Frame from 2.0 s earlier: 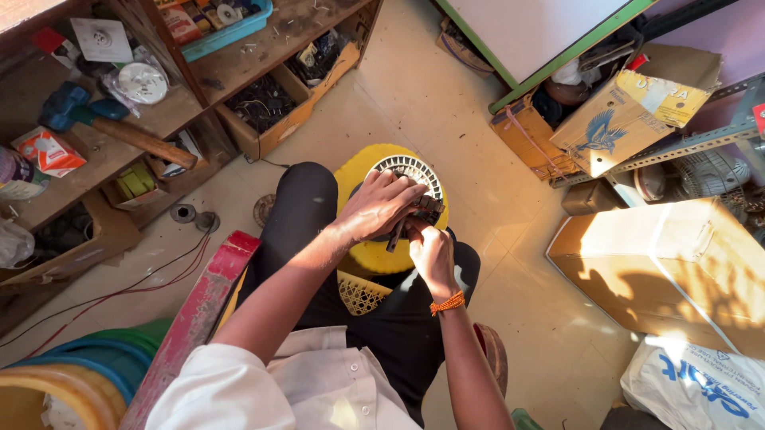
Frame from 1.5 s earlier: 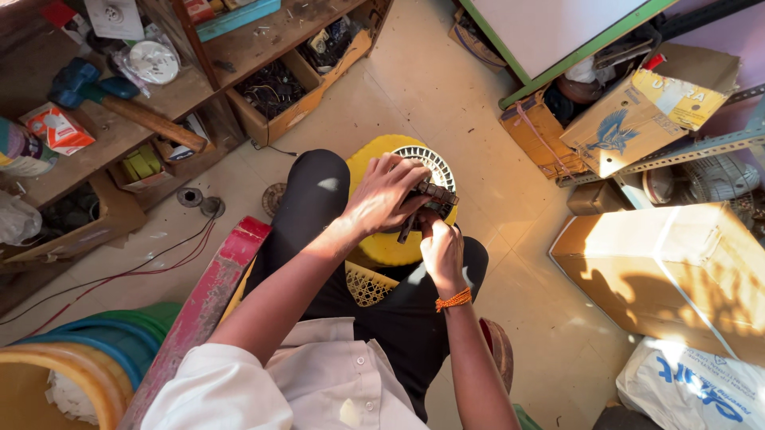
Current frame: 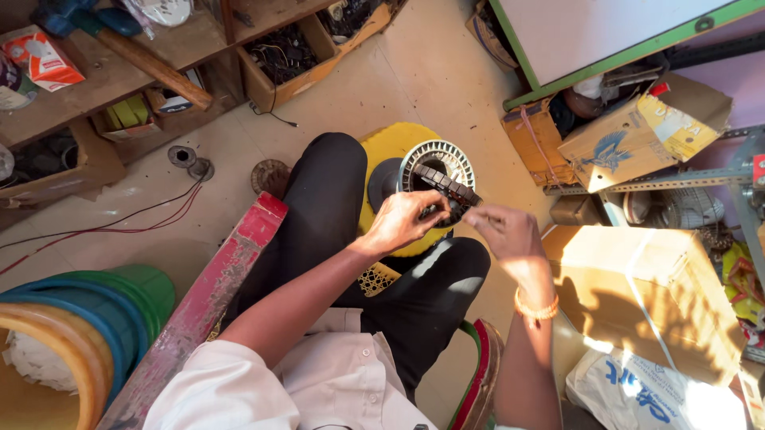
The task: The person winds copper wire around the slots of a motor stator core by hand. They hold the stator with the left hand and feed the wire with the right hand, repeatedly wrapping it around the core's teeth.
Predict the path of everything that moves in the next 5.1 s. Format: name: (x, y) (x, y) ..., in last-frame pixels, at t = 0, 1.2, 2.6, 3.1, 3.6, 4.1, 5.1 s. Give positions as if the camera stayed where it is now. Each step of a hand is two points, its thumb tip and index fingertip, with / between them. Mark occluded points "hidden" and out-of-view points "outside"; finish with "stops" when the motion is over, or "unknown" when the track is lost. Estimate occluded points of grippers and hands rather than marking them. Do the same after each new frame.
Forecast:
thin copper winding wire: (469, 213) (493, 179) (460, 230) (468, 175) (479, 175) (488, 201) (461, 234)
left hand: (444, 213)/(444, 207) (455, 198)/(477, 179) (433, 219)/(443, 211) (442, 201)/(441, 200) (454, 205)/(456, 193) (459, 206)/(473, 189) (432, 222)/(440, 211)
right hand: (474, 218)/(474, 216) (499, 174)/(498, 172) (467, 238)/(470, 233) (472, 176)/(471, 172) (486, 172)/(488, 170) (494, 199)/(494, 198) (468, 238)/(471, 235)

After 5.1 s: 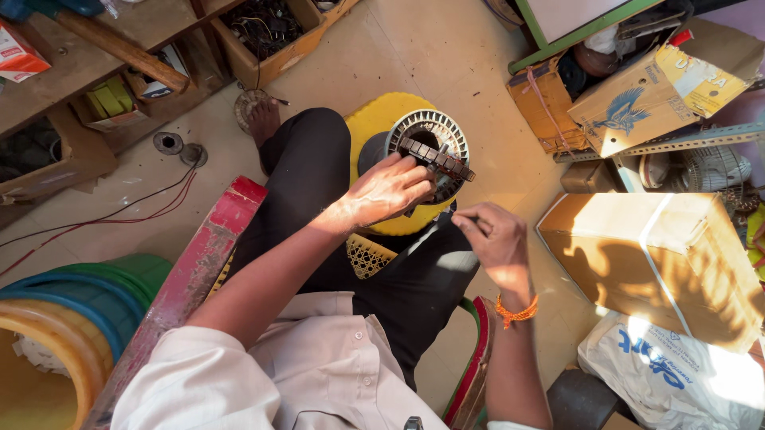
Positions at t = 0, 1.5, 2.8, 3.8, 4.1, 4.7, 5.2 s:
dark slotted motor stator core with shaft: (435, 161) (440, 160) (455, 179) (435, 158) (437, 157) (451, 169) (449, 168)
thin copper winding wire: (451, 211) (472, 148) (442, 205) (462, 145) (465, 139) (499, 163) (453, 189)
left hand: (420, 199)/(427, 188) (438, 176)/(433, 167) (430, 204)/(454, 189) (428, 180)/(423, 178) (428, 172)/(423, 173) (443, 177)/(462, 153) (442, 179)/(458, 155)
right hand: (457, 215)/(461, 211) (479, 144)/(483, 144) (433, 204)/(438, 201) (467, 142)/(470, 142) (473, 137)/(474, 136) (507, 164)/(508, 164) (457, 195)/(458, 195)

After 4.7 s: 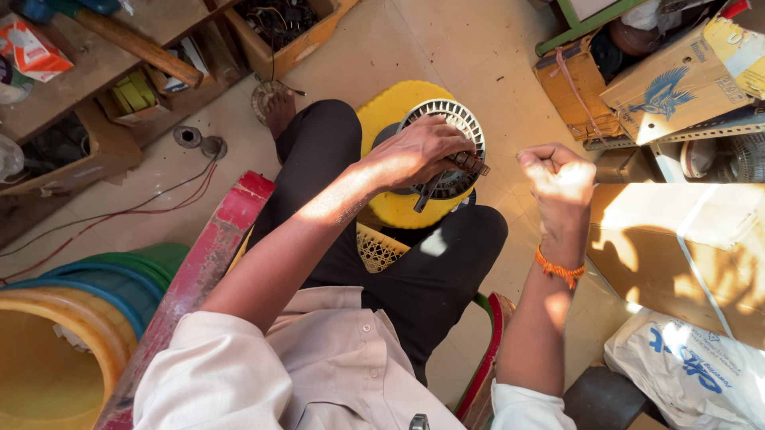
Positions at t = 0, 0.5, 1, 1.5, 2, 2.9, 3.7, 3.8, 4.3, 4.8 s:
dark slotted motor stator core with shaft: (461, 164) (459, 162) (461, 164) (448, 155) (440, 153) (467, 165) (457, 157) stops
thin copper winding wire: (514, 156) (465, 184) (453, 201) (443, 215) (460, 161) (506, 143) (476, 176) (482, 174) (471, 178) (446, 190)
left hand: (453, 172)/(473, 147) (452, 174)/(469, 149) (455, 174)/(470, 149) (424, 208)/(445, 198) (436, 185)/(429, 184) (465, 173)/(481, 150) (451, 174)/(469, 154) stops
right hand: (523, 157)/(524, 157) (468, 190)/(470, 190) (461, 205)/(462, 204) (444, 217)/(446, 212) (465, 163)/(471, 160) (511, 138)/(513, 138) (480, 182)/(480, 180) (488, 178)/(486, 176) (477, 180)/(474, 179) (452, 196)/(450, 192)

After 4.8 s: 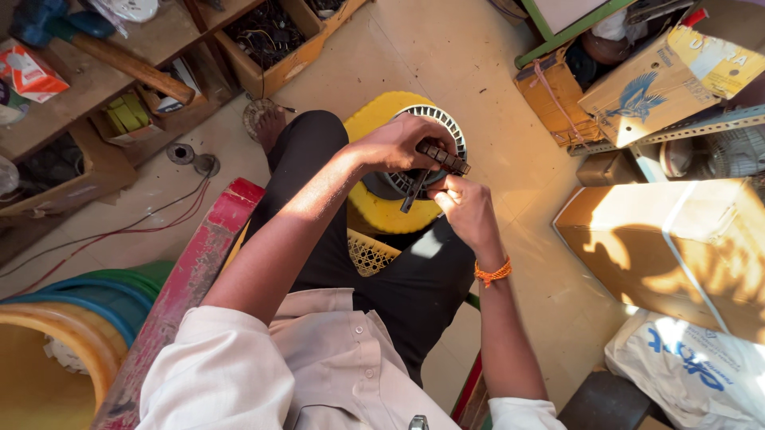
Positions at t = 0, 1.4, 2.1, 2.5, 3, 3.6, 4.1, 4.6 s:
dark slotted motor stator core with shaft: (440, 156) (432, 155) (433, 151) (444, 155) (438, 156) (443, 159) (430, 154) (424, 152)
thin copper winding wire: (430, 189) (455, 133) (466, 142) (486, 149) (461, 169) (436, 187) (434, 204) (438, 143)
left hand: (433, 171)/(451, 152) (429, 170)/(424, 175) (438, 164)/(433, 163) (446, 169)/(452, 144) (446, 171)/(451, 147) (442, 173)/(451, 147) (421, 195)/(420, 183) (427, 176)/(428, 177)
right hand: (437, 194)/(435, 190) (459, 133)/(459, 134) (471, 141)/(473, 139) (492, 149)/(492, 150) (465, 174)/(464, 169) (442, 194)/(440, 190) (440, 209)/(440, 203) (446, 143)/(445, 139)

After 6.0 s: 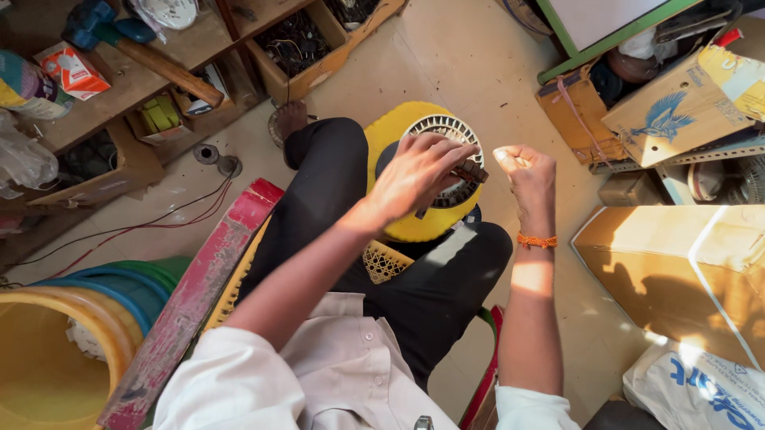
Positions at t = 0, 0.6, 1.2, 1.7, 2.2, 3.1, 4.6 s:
dark slotted motor stator core with shaft: (466, 171) (460, 169) (458, 171) (457, 169) (455, 167) (446, 163) (469, 168)
thin copper winding wire: (494, 155) (484, 182) (473, 184) (490, 178) (477, 185) (447, 215) (524, 160)
left hand: (453, 181)/(467, 151) (455, 181)/(463, 164) (455, 183)/(469, 164) (455, 181)/(468, 161) (454, 179)/(466, 160) (421, 212)/(438, 198) (466, 179)/(482, 151)
right hand: (499, 154)/(498, 155) (492, 185)/(489, 183) (478, 190)/(475, 185) (501, 180)/(492, 180) (485, 192)/(479, 189) (451, 219)/(454, 210) (530, 161)/(529, 164)

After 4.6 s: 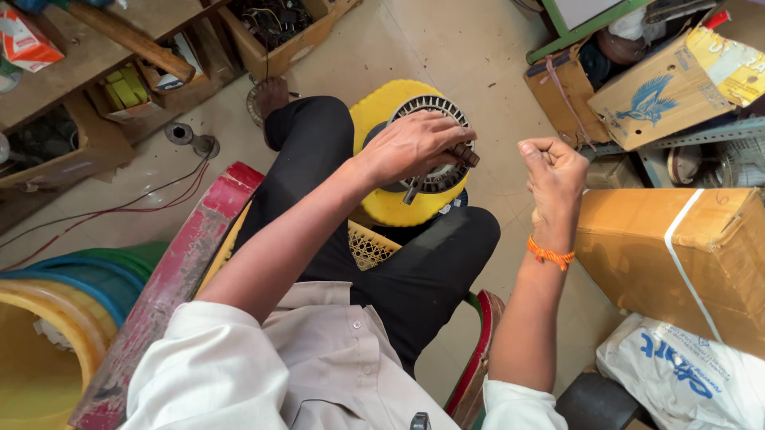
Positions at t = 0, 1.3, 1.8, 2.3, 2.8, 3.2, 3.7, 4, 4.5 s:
dark slotted motor stator core with shaft: (460, 154) (436, 148) (433, 145) (441, 141) (457, 158) (453, 154) (446, 161) (440, 149) (430, 143)
thin copper winding wire: (516, 146) (441, 205) (454, 132) (478, 127) (501, 141) (477, 167) (431, 195) (441, 195) (452, 134)
left hand: (457, 166)/(475, 136) (427, 200)/(428, 190) (428, 163)/(429, 166) (440, 151)/(437, 155) (455, 168)/(473, 140) (448, 168)/(461, 142) (426, 183)/(458, 167) (416, 189)/(431, 175) (430, 165)/(419, 161)
right hand: (523, 147)/(522, 149) (446, 207)/(447, 203) (460, 132)/(461, 132) (481, 126)/(485, 129) (506, 139)/(507, 142) (483, 169)/(482, 171) (426, 194)/(431, 193) (444, 198)/(448, 193) (455, 133)/(461, 133)

